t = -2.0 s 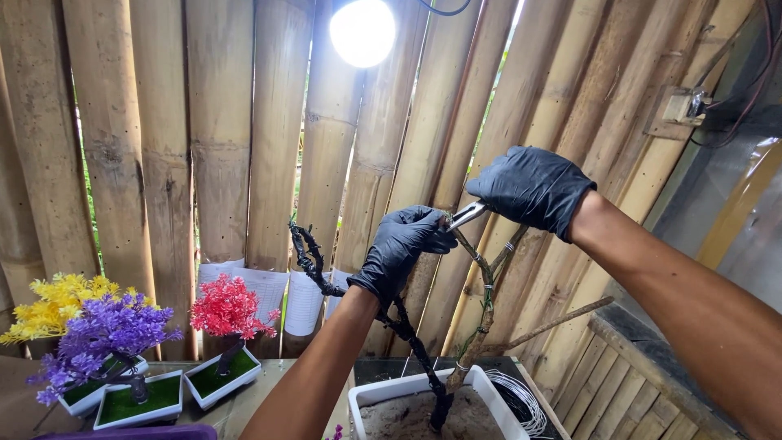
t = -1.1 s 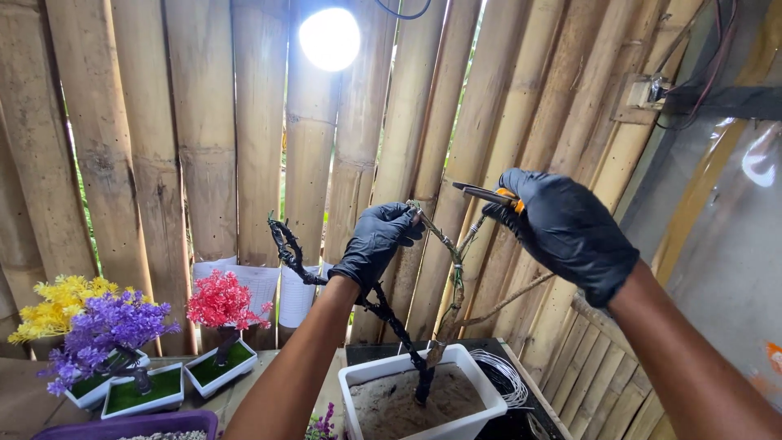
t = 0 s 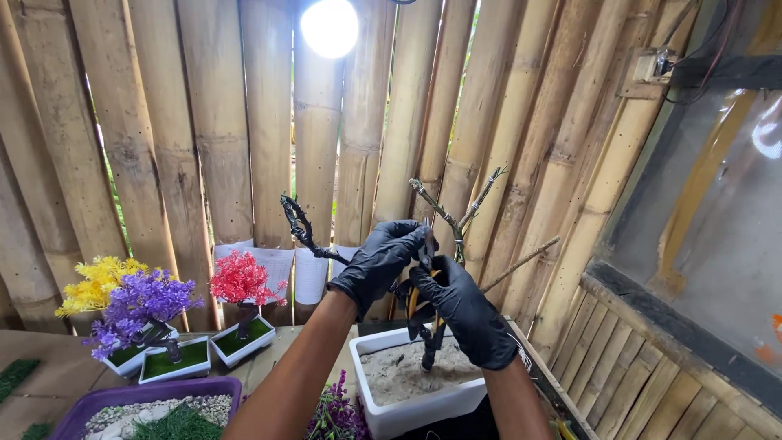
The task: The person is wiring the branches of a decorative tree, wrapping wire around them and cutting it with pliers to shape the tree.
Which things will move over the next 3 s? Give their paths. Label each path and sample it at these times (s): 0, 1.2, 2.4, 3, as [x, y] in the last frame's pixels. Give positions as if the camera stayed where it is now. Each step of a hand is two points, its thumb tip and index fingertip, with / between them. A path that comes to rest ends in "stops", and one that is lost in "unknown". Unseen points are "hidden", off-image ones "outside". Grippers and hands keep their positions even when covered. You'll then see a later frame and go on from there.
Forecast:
orange and black needle-nose pliers: [426, 269] [414, 248] [412, 222] [411, 219]
left hand: [434, 225]/[438, 234] [407, 180]/[424, 176] [413, 177]/[420, 175] [414, 178]/[420, 175]
right hand: [402, 268]/[410, 275] [416, 260]/[381, 267] [400, 256]/[406, 246] [396, 247]/[400, 250]

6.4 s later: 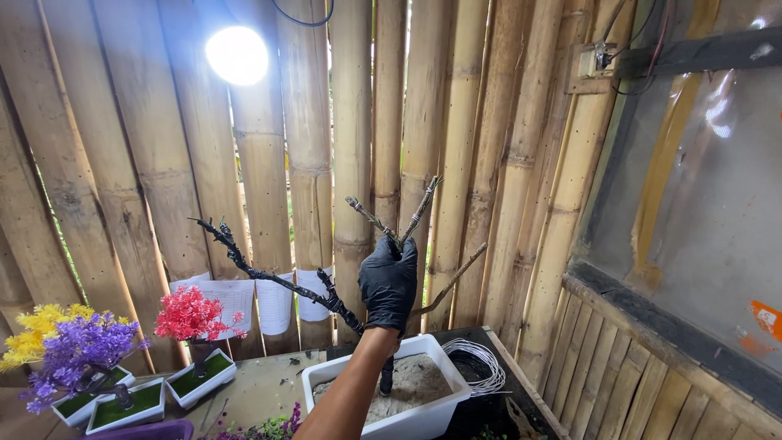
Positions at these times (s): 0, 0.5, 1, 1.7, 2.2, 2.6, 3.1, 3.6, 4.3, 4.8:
left hand: [407, 241]/[400, 259] [422, 260]/[397, 252] outside/[386, 410] outside outside outside outside outside [502, 375]/[505, 379] [449, 394]/[446, 402]

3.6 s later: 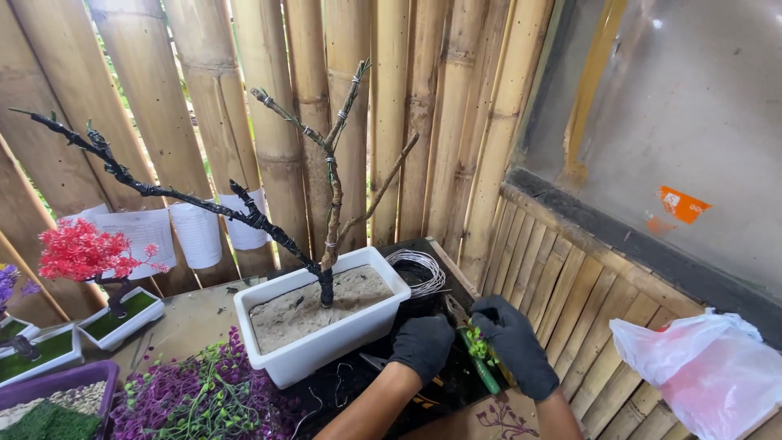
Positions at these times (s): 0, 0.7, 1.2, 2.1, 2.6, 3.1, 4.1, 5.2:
thin green plastic stem: hidden hidden [331, 350] [378, 175] [387, 172] [398, 165] [390, 176] [387, 174]
left hand: [435, 332]/[440, 332] [441, 268]/[444, 272] [387, 291]/[383, 298] [383, 179]/[380, 153] [389, 190]/[383, 149] [391, 182]/[394, 156] [385, 198]/[379, 159] [384, 196]/[382, 179]
right hand: [473, 316]/[470, 309] [461, 320]/[455, 324] [436, 298]/[435, 261] [367, 244]/[360, 242] [389, 236]/[374, 223] [391, 238]/[376, 222] [401, 141]/[407, 135] [401, 142]/[404, 138]

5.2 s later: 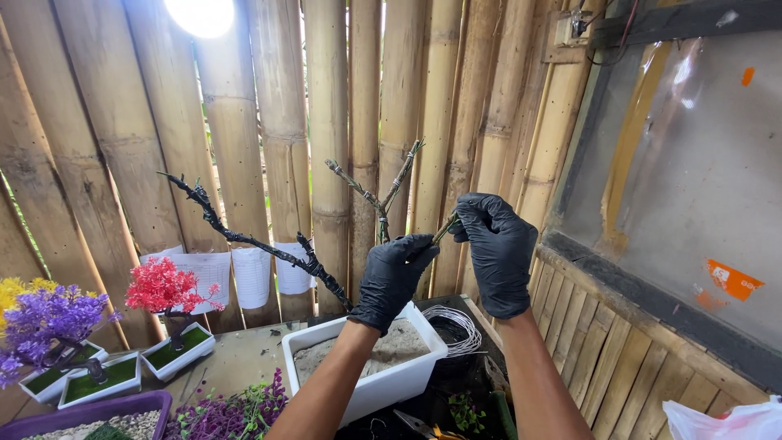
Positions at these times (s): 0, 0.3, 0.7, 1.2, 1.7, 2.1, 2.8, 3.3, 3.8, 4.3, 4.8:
thin green plastic stem: [441, 232] [442, 234] [443, 232] [440, 234] [440, 235] [440, 234] [442, 234] [441, 235] [428, 255] stops
left hand: [436, 252]/[435, 236] [435, 248]/[435, 237] [431, 247]/[433, 239] [431, 247]/[433, 241] [431, 248]/[433, 240] [431, 248]/[434, 239] [430, 248]/[434, 240] [432, 251]/[435, 240] [397, 289]/[396, 267] [412, 280]/[384, 255] [397, 284]/[397, 275]
right hand: [458, 206]/[460, 203] [459, 207]/[461, 203] [460, 214]/[469, 195] [447, 221]/[456, 222] [449, 215]/[454, 224] [449, 218]/[458, 219] [451, 225]/[460, 221] [432, 236]/[436, 241] stops

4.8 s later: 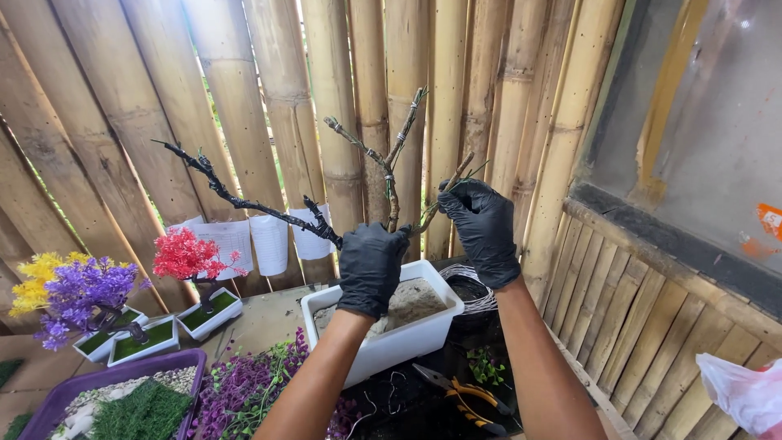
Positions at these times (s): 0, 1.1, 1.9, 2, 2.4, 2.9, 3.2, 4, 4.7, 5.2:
thin green plastic stem: [434, 208] [431, 206] [443, 193] [442, 194] [441, 193] [443, 193] [441, 193] stops
left hand: [404, 242]/[404, 233] [411, 245]/[411, 241] [413, 245]/[411, 243] [412, 245]/[410, 243] [410, 245]/[407, 243] [405, 242]/[402, 242] [402, 239]/[398, 239] [397, 235]/[391, 238] [391, 235]/[384, 239] [393, 236]/[385, 239]
right hand: [437, 193]/[441, 191] [433, 188]/[436, 183] [460, 334]/[465, 345] [461, 338]/[470, 348] [463, 343]/[461, 333] [481, 303]/[477, 301] [496, 294]/[497, 284] [485, 318]/[480, 309] [475, 316]/[477, 297] [407, 205]/[422, 209]

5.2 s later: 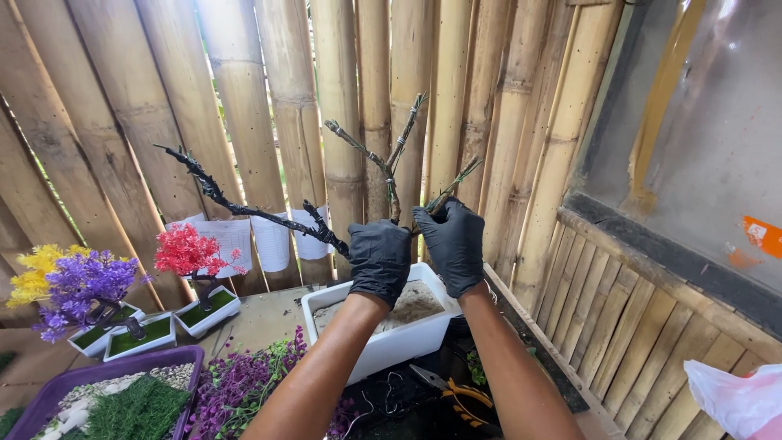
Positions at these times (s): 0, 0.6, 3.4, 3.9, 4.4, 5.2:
thin green plastic stem: [441, 197] [442, 197] [457, 185] [453, 188] [455, 190] [462, 187]
left hand: [398, 238]/[391, 241] [421, 237]/[419, 215] [414, 233]/[434, 209] [417, 232]/[433, 212] [419, 233]/[435, 214] [424, 229]/[440, 215]

